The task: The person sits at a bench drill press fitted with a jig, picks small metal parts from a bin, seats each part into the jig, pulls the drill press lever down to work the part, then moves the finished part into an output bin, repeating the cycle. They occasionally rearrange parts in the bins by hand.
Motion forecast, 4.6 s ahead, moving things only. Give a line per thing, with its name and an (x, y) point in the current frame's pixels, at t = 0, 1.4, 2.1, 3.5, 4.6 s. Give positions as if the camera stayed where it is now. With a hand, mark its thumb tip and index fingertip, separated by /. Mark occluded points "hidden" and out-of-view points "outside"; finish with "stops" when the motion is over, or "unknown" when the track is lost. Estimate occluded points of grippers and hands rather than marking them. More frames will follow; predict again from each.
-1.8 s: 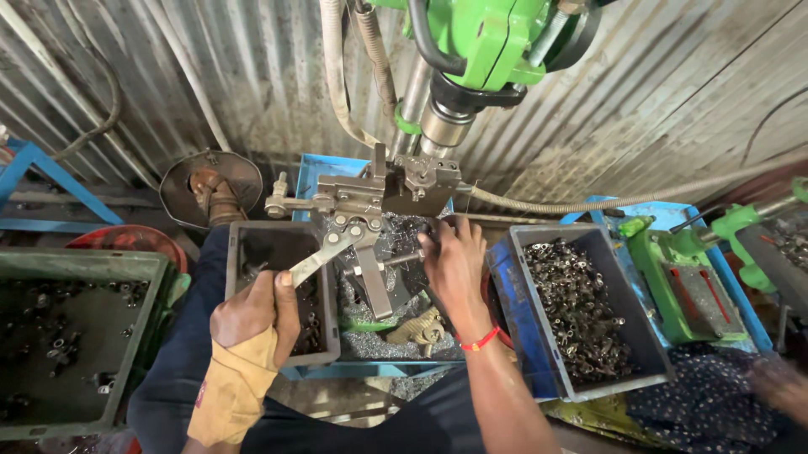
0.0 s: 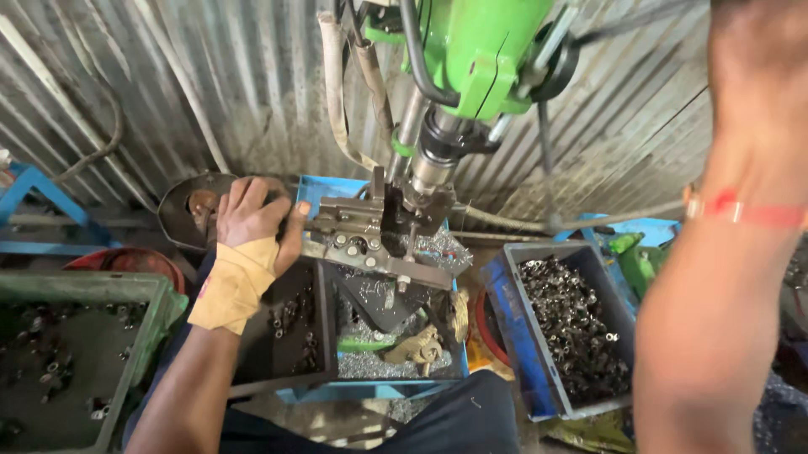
steel toggle clamp lever: (316, 248) (315, 249) (311, 280) (309, 286) (316, 248)
black drill press feed handle: (638, 19) (628, 98) hidden hidden hidden
left hand: (303, 209)/(289, 213) (303, 211)/(288, 215) (288, 290)/(282, 268) (293, 300)/(287, 309) (309, 209)/(290, 216)
right hand: outside/(748, 3) (793, 188)/(720, 174) (500, 231)/(479, 234) (423, 245)/(418, 239) unknown

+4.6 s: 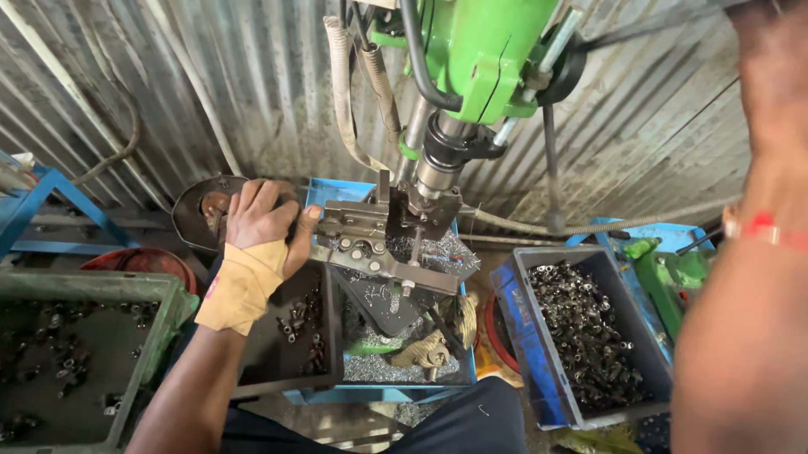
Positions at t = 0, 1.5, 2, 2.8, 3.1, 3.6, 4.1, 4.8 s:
steel toggle clamp lever: (322, 252) (324, 254) (321, 288) (315, 290) (315, 289) (318, 287) (313, 277) (326, 252)
black drill press feed handle: hidden (614, 113) (623, 23) (623, 23) (623, 23) (623, 23) (623, 23) (659, 7)
left hand: (315, 213)/(296, 220) (313, 212)/(297, 215) (309, 309)/(298, 298) (310, 307)/(297, 312) (311, 305)/(295, 314) (310, 306)/(295, 314) (293, 274)/(281, 264) (312, 214)/(296, 220)

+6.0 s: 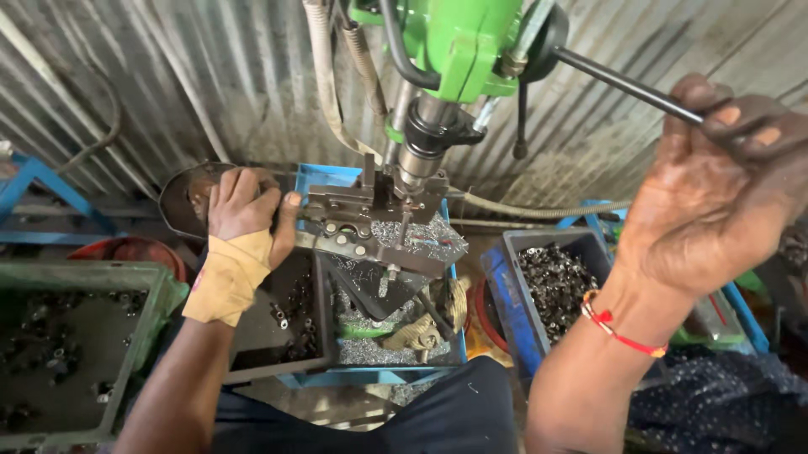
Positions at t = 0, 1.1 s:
steel toggle clamp lever: (309, 241) (306, 276)
black drill press feed handle: (625, 84) (596, 7)
left hand: (294, 200)/(279, 203) (299, 296)/(289, 292)
right hand: outside/(739, 156) (415, 292)/(414, 297)

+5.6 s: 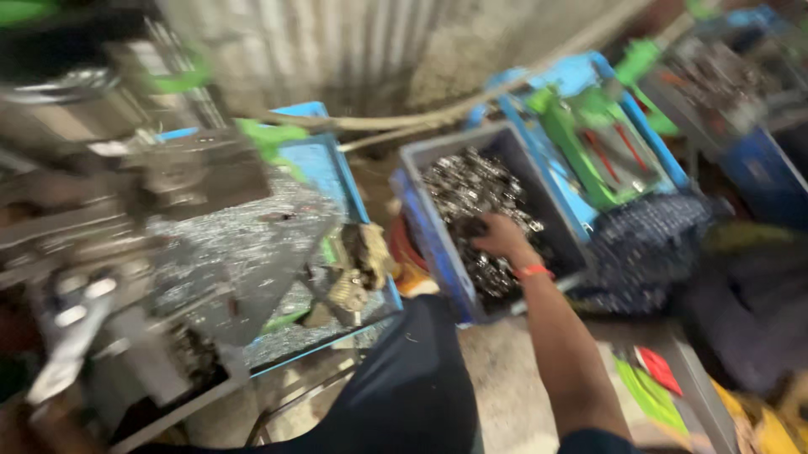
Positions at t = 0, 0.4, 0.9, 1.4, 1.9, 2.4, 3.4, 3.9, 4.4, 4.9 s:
steel toggle clamp lever: (63, 359) (104, 346) (111, 332) (111, 336) (109, 338) (105, 332) (91, 274) (82, 276) stops
handful of small metal parts: (470, 230) (485, 192) (229, 237) stops
small metal part: hidden hidden hidden (276, 179) (264, 191) (234, 184) hidden hidden hidden hidden
left hand: (61, 384)/(39, 391) (96, 377)/(85, 379) (110, 366)/(97, 379) (115, 364)/(101, 384) (112, 362)/(98, 376) (103, 362)/(95, 369) (17, 229)/(4, 237) (13, 230)/outside (19, 230)/(2, 232) (12, 231)/outside
right hand: (474, 243)/(475, 220) (493, 200)/(490, 188) (249, 228)/(243, 201) (265, 188)/(272, 174) (281, 203)/(275, 179) (254, 198)/(258, 175) unknown

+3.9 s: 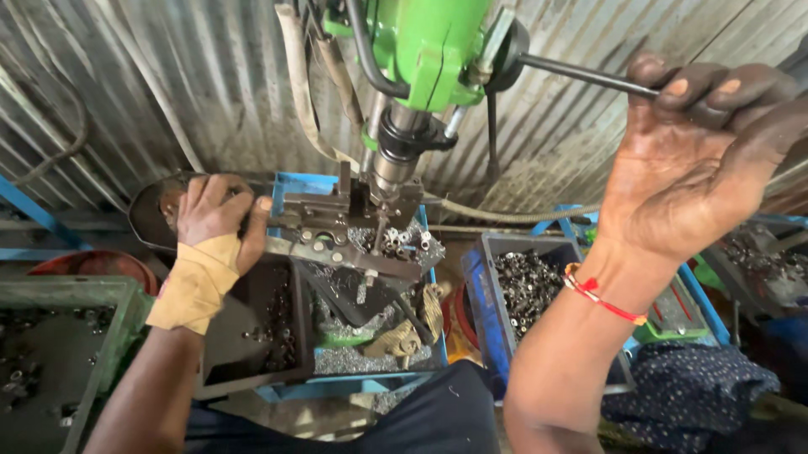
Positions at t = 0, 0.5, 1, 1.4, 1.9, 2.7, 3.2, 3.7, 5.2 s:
steel toggle clamp lever: (280, 246) (276, 247) (279, 247) (281, 280) (279, 286) (282, 283) (282, 247) stops
black drill press feed handle: (587, 76) (578, 88) (554, 123) (560, 20) (560, 20) (560, 20) (560, 20) (588, 15) (556, 118)
left hand: (265, 205)/(255, 206) (264, 206)/(253, 204) (266, 205)/(254, 205) (259, 296)/(252, 282) (272, 304)/(262, 311) (276, 302)/(260, 315) (265, 212)/(254, 206) (268, 207)/(257, 206) (260, 218)/(255, 207)
right hand: (788, 142)/(714, 104) (786, 176)/(703, 152) (716, 214)/(641, 201) (460, 219)/(455, 219) (376, 306)/(373, 300) (395, 242)/(393, 232) (498, 149)/(485, 153) outside (668, 211)/(623, 196)

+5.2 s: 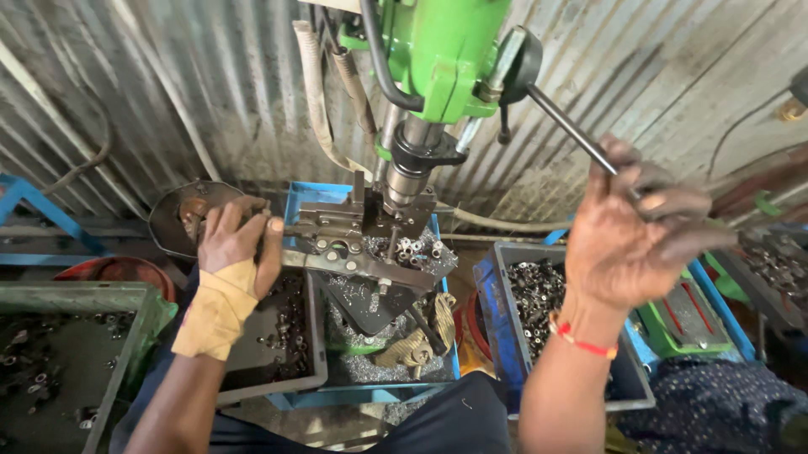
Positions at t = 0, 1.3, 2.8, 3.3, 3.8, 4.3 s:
steel toggle clamp lever: (294, 259) (298, 294) (297, 257) (293, 255) (292, 256) (289, 267)
black drill press feed handle: (571, 129) hidden hidden (595, 89) (592, 102) hidden
left hand: (276, 228)/(271, 217) (288, 316)/(276, 307) (282, 217)/(271, 216) (280, 215)/(269, 214) (280, 217)/(268, 215) (267, 244)/(266, 225)
right hand: (688, 223)/(641, 208) (408, 284)/(423, 272) unknown

